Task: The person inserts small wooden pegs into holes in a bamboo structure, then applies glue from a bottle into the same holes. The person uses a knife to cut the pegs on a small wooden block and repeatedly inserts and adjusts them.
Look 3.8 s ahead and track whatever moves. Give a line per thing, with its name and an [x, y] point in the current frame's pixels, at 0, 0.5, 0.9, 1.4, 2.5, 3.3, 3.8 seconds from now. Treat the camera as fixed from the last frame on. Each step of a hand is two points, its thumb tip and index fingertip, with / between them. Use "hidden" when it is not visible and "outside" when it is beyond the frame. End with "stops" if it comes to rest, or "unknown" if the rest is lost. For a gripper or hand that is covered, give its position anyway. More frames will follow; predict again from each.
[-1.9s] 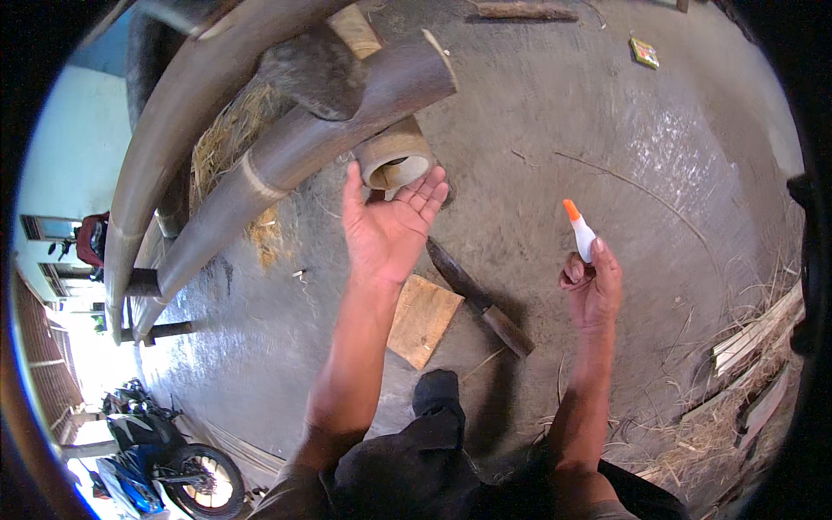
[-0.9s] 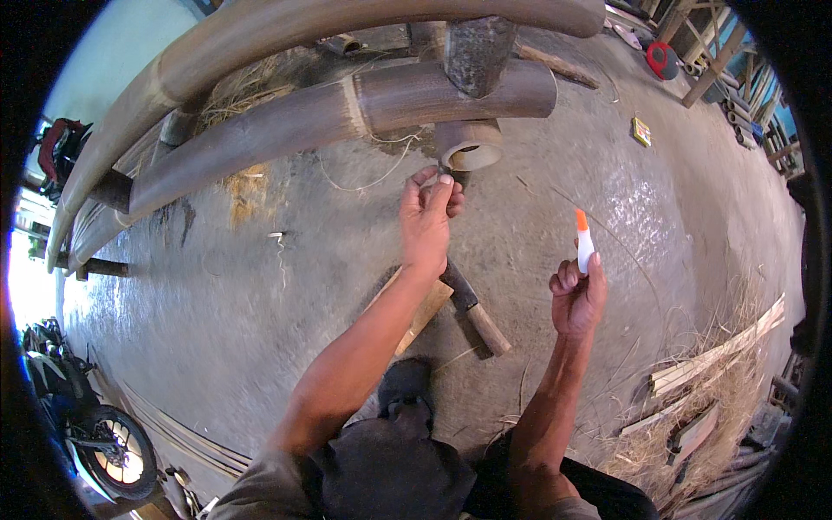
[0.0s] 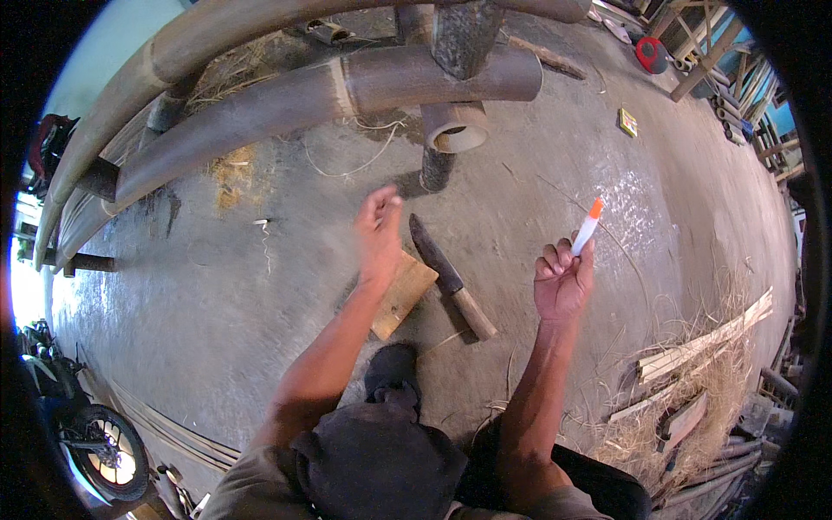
white glue bottle with orange cap: [586, 229] [549, 218] [449, 229] [383, 250] [362, 270] stops
left hand: [396, 201]/[393, 194] [377, 281]/[379, 285] [334, 265]/[340, 268] [386, 258]/[385, 245] [376, 273]/[379, 270] [372, 274]/[365, 268] [371, 274]/[366, 269]
right hand: [597, 243]/[574, 243] [548, 234]/[537, 226] [452, 249]/[444, 241] [393, 266]/[385, 263] [398, 269]/[384, 265] [388, 284]/[375, 265] [384, 291]/[376, 265]

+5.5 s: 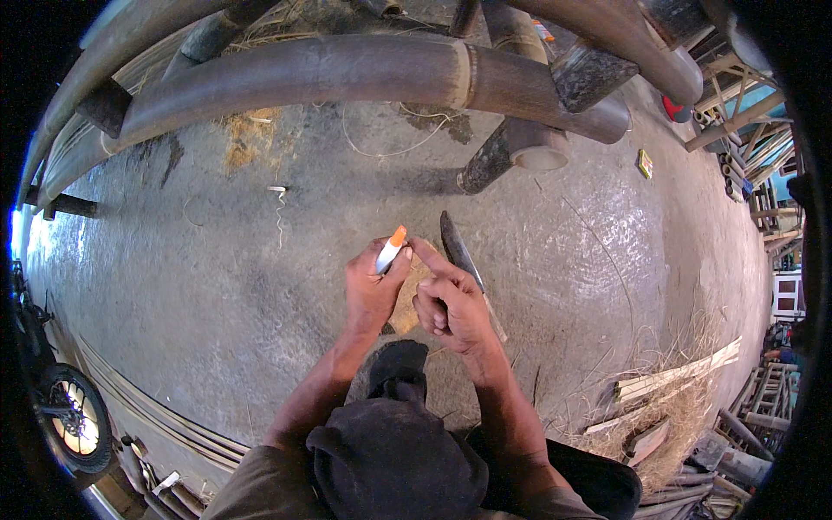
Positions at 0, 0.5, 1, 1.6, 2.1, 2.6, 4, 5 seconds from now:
white glue bottle with orange cap: [390, 251] [395, 256] [403, 250] [369, 243] [397, 247] [393, 248] [388, 246] [386, 249]
left hand: [406, 251]/[398, 243] [411, 252]/[402, 247] [411, 250]/[405, 238] [391, 240]/[388, 240] [423, 248]/[420, 241] [420, 250]/[420, 239] [415, 242]/[417, 238] [404, 243]/[411, 240]
right hand: [424, 283]/[414, 242] [422, 286]/[416, 243] [425, 286]/[418, 241] [462, 273]/[423, 240] [450, 272]/[420, 248] [453, 273]/[428, 236] [419, 273]/[422, 229] [545, 143]/[548, 157]

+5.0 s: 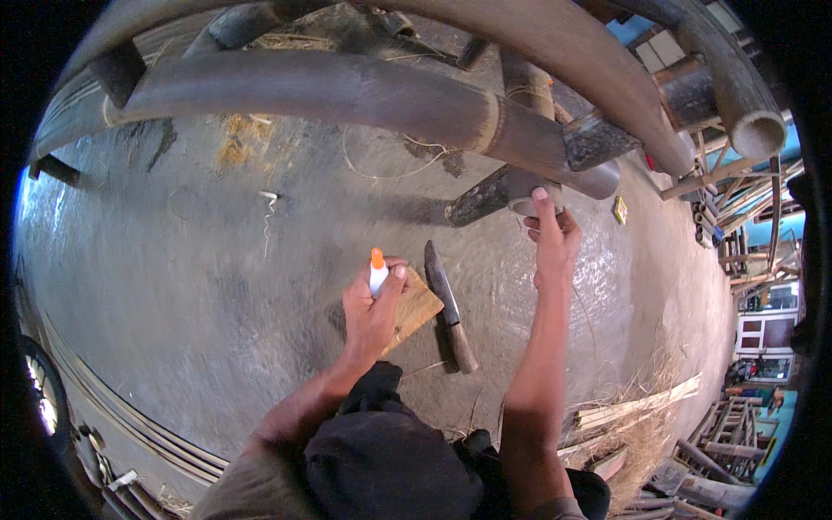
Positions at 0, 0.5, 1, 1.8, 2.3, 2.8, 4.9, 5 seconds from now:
white glue bottle with orange cap: [378, 273] [359, 283] [340, 281] [407, 283] [426, 260] [684, 448] hidden hidden
large knife with wooden handle: [449, 308] [449, 308] [449, 308] [449, 308] [448, 311] [603, 405] hidden hidden
left hand: [398, 269]/[403, 267] [376, 278]/[378, 274] [358, 275]/[361, 269] [427, 283]/[422, 278] [454, 262]/[438, 251] [694, 430]/[679, 421] unknown
right hand: [541, 191]/[538, 202] [553, 190]/[546, 206] [552, 193]/[542, 209] [461, 308]/[465, 313] [421, 346]/[441, 335] [539, 446]/[532, 449] unknown

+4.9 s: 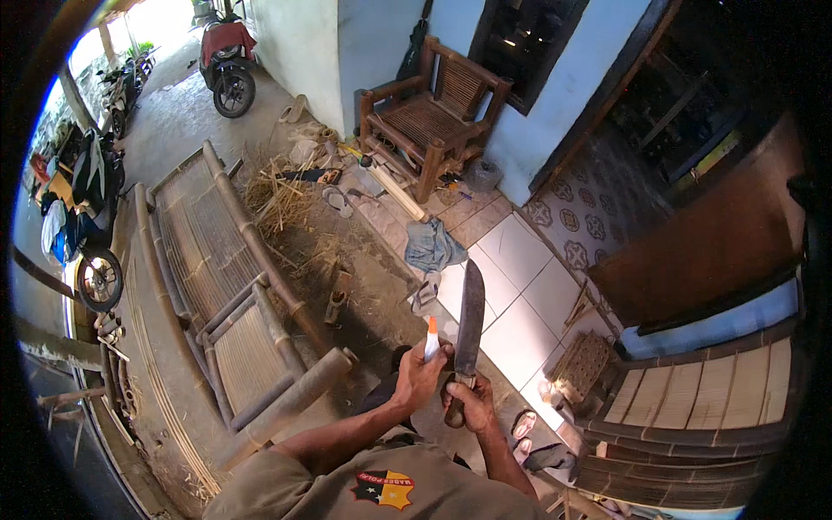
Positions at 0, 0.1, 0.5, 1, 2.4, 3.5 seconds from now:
white glue bottle with orange cap: [432, 341] [434, 330] [410, 221] [354, 151] [304, 207] [377, 341]
large knife with wooden handle: [467, 343] [469, 331] [431, 212] [370, 124] [361, 183] hidden
left hand: [443, 359]/[447, 357] [448, 337]/[453, 336] [422, 227]/[426, 229] [370, 145]/[370, 153] [309, 202]/[309, 207] [375, 334]/[377, 335]
right hand: [447, 395]/[445, 386] [452, 373]/[451, 364] [437, 267]/[433, 232] [404, 176]/[375, 139] [376, 191]/[379, 186] [357, 182]/[353, 173]

